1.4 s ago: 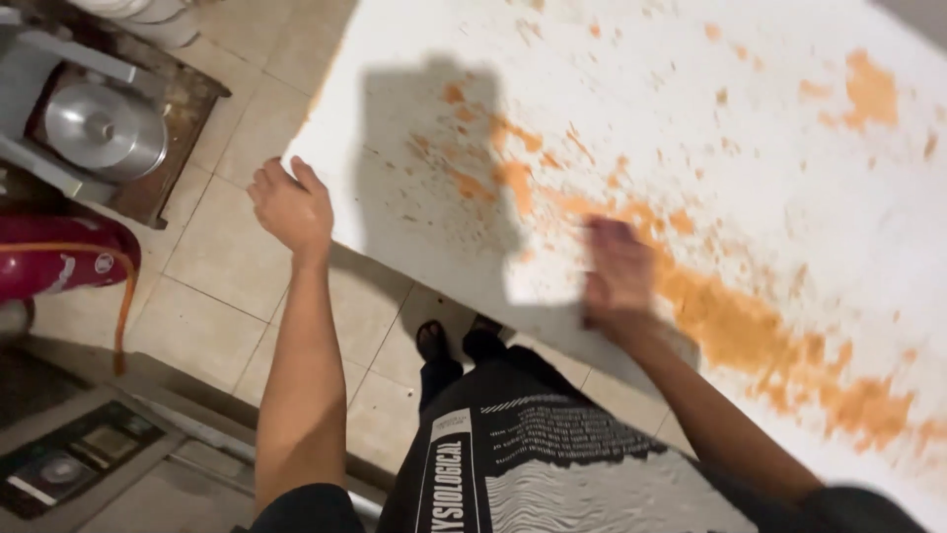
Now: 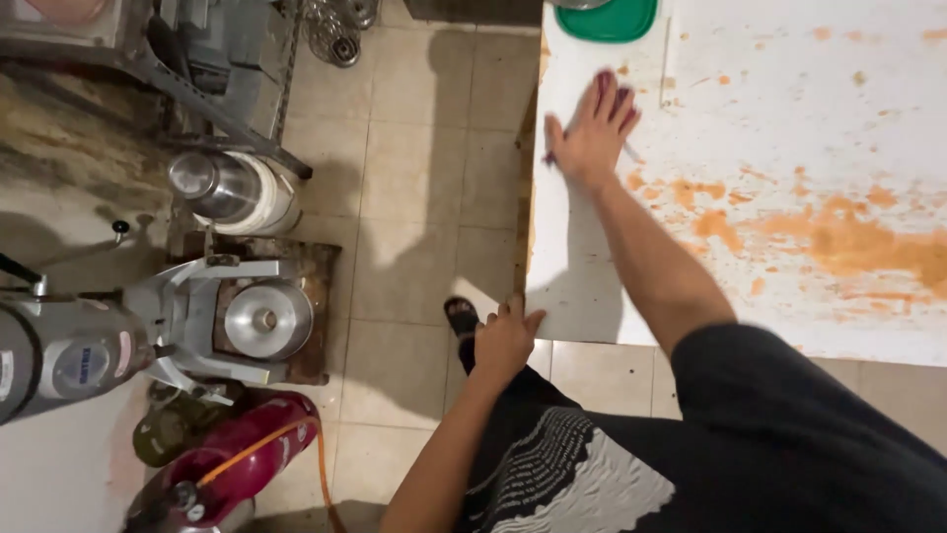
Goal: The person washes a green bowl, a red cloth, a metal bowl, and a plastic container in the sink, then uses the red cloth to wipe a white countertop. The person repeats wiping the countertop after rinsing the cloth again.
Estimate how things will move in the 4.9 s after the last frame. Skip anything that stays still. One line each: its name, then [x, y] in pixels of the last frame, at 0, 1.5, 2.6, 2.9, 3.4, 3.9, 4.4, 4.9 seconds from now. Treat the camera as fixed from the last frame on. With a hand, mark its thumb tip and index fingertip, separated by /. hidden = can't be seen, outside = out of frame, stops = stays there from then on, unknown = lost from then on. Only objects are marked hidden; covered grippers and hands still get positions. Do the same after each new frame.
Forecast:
dark red cloth: [607, 107] [615, 329] outside outside outside outside outside outside
left hand: [542, 314]/[515, 297] [328, 188]/[328, 188] outside outside outside outside [88, 3]/[71, 36] outside
right hand: [551, 114]/[597, 79] [599, 311]/[638, 315] outside outside outside outside outside outside

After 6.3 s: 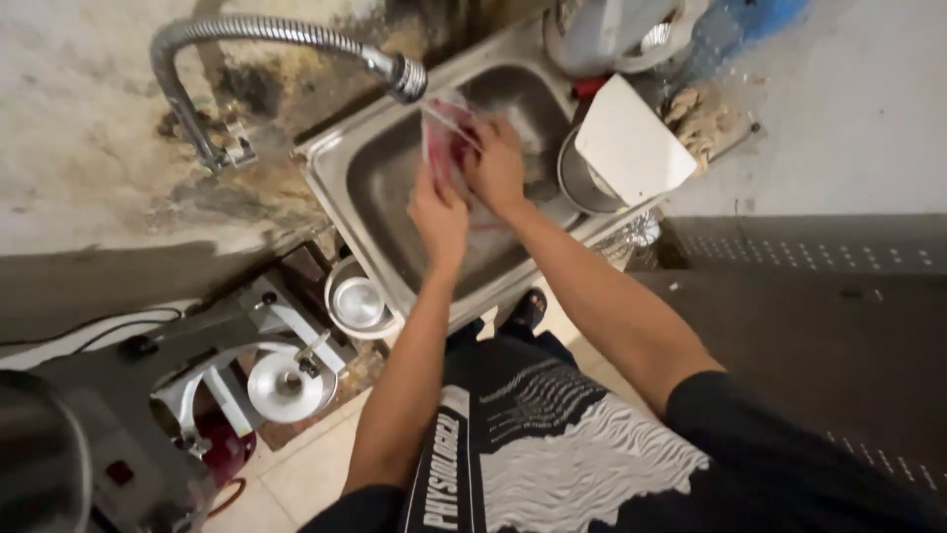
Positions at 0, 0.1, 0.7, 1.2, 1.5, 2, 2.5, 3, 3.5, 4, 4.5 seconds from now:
dark red cloth: [460, 148] [452, 187] [472, 195] [474, 182] [482, 195] [519, 119] [454, 177] [433, 154] [474, 187] [456, 163] [473, 202]
clear plastic container lid with red handle: [448, 141] [448, 145] [465, 139] [473, 141] [461, 171] [432, 192] [444, 161] [447, 164] [402, 140] [441, 172] [424, 164]
left hand: [438, 191]/[429, 163] [426, 179]/[414, 148] [441, 172]/[432, 140] [451, 164]/[440, 144] [456, 158]/[454, 151] [443, 198]/[437, 203] [459, 200]/[453, 191] [453, 206]/[459, 191] [435, 152]/[415, 150] [456, 206]/[441, 191] [431, 169]/[420, 173]
right hand: [467, 159]/[467, 135] [461, 192]/[460, 169] [472, 188]/[476, 187] [469, 191]/[466, 167] [479, 220]/[476, 191] [494, 122]/[510, 116] [462, 178]/[460, 151] [432, 178]/[420, 153] [468, 181]/[481, 167] [442, 154]/[453, 130] [474, 208]/[469, 187]

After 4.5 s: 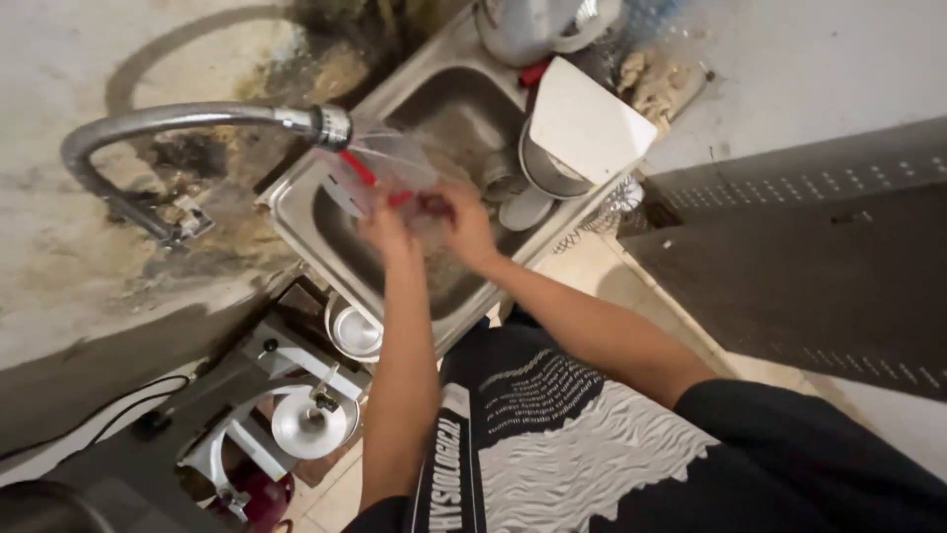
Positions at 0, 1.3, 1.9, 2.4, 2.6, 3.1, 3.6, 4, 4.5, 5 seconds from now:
dark red cloth: [435, 206] [463, 211] [421, 235] [416, 268] [419, 257] [462, 166] [415, 195] [482, 196] [534, 204] [441, 164]
clear plastic container lid with red handle: [377, 178] [561, 134] [425, 206] [402, 211] [423, 220] [589, 124] [590, 118] [598, 123] stops
small round white lid: [525, 209] [525, 209] [525, 209] [525, 209] [525, 209] [525, 209] [525, 209] [516, 214] [504, 221] [428, 204]
left hand: [386, 180]/[378, 185] [433, 158]/[421, 160] [427, 214]/[418, 223] [419, 243]/[393, 248] [429, 234]/[414, 238] [454, 134]/[456, 144] [378, 158]/[399, 174] [468, 200]/[467, 195] [498, 225]/[496, 211] [421, 201]/[399, 183]
right hand: [437, 212]/[427, 191] [461, 170]/[465, 166] [453, 192]/[455, 160] [427, 218]/[441, 212] [438, 218]/[444, 211] [634, 111]/[647, 103] [601, 131]/[601, 112] [475, 182]/[480, 175] [527, 190]/[521, 195] [432, 171]/[429, 141]

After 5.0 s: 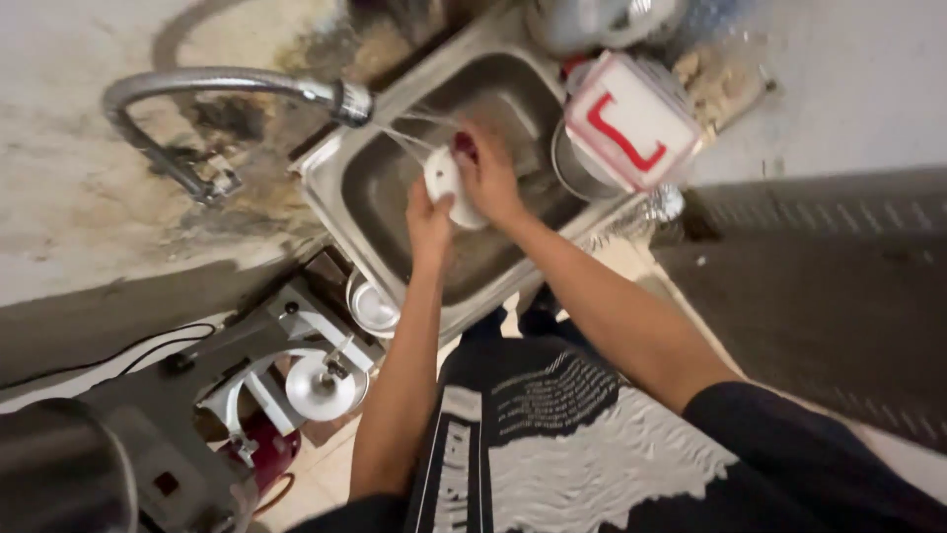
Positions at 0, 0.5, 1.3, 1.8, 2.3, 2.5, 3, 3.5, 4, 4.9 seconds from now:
dark red cloth: [466, 147] [440, 184] [462, 207] [447, 175] [469, 216] [476, 202] [511, 233] [482, 210] [454, 188] [447, 141]
small round white lid: [450, 185] [437, 188] [427, 167] [436, 191] [434, 170] [435, 178] [469, 201] [627, 110] stops
left hand: [444, 182]/[425, 161] [436, 194]/[425, 161] [415, 165]/[404, 159] [431, 188]/[421, 156] [428, 176]/[402, 169] [458, 214]/[437, 165] [461, 219]/[460, 202] [637, 186]/[651, 122] [430, 153]/[429, 157] [440, 125]/[433, 119]
right hand: [456, 153]/[457, 123] [438, 183]/[427, 163] [453, 179]/[463, 178] [437, 167]/[443, 152] [445, 178]/[452, 174] [450, 177]/[452, 178] [511, 195]/[507, 206] [545, 207]/[541, 199] [457, 175]/[451, 145] [439, 194]/[453, 185]

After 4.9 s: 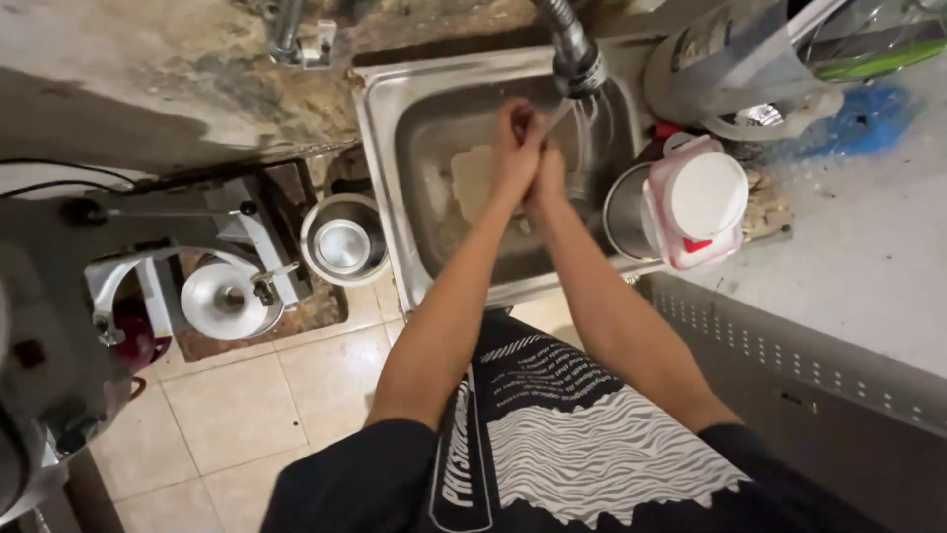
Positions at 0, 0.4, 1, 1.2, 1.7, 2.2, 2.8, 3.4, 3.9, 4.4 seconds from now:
dark red cloth: [524, 130] [528, 166] [528, 155] [551, 219] [558, 260] [528, 236] [517, 234] [539, 161] [530, 158] [523, 161]
small clear jar: [585, 192] [585, 192] [585, 192] [585, 192] [564, 176] [527, 162] [530, 176] [522, 168] [518, 155] [506, 147]
left hand: [537, 113]/[527, 102] [527, 119]/[536, 141] [524, 129]/[532, 139] [547, 182]/[540, 169] [546, 176]/[539, 182] [487, 177]/[479, 154] [529, 166]/[512, 150] [502, 157]/[501, 156] [534, 128]/[522, 121] [507, 128]/[500, 103]
right hand: [484, 175]/[497, 173] [495, 176]/[503, 182] [530, 138]/[531, 155] [544, 202]/[552, 206] [559, 243]/[560, 244] [520, 228]/[539, 231] [512, 222]/[525, 228] [547, 163]/[548, 164] [558, 126]/[555, 123] [534, 121]/[511, 123]

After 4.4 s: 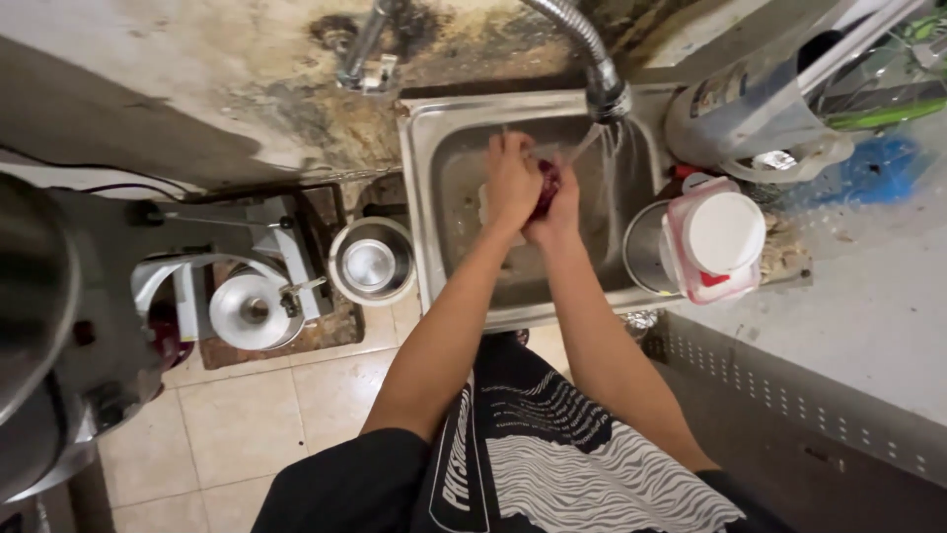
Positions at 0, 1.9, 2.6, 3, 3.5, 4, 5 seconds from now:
dark red cloth: [545, 187] hidden [737, 392] outside outside outside outside
small clear jar: [530, 172] [581, 211] hidden hidden hidden hidden hidden
left hand: [532, 154]/[527, 131] [470, 186]/[468, 165] [759, 402]/[765, 388] outside outside outside outside
right hand: [557, 150]/[535, 151] [537, 205]/[531, 210] [731, 420]/[729, 412] outside outside outside outside

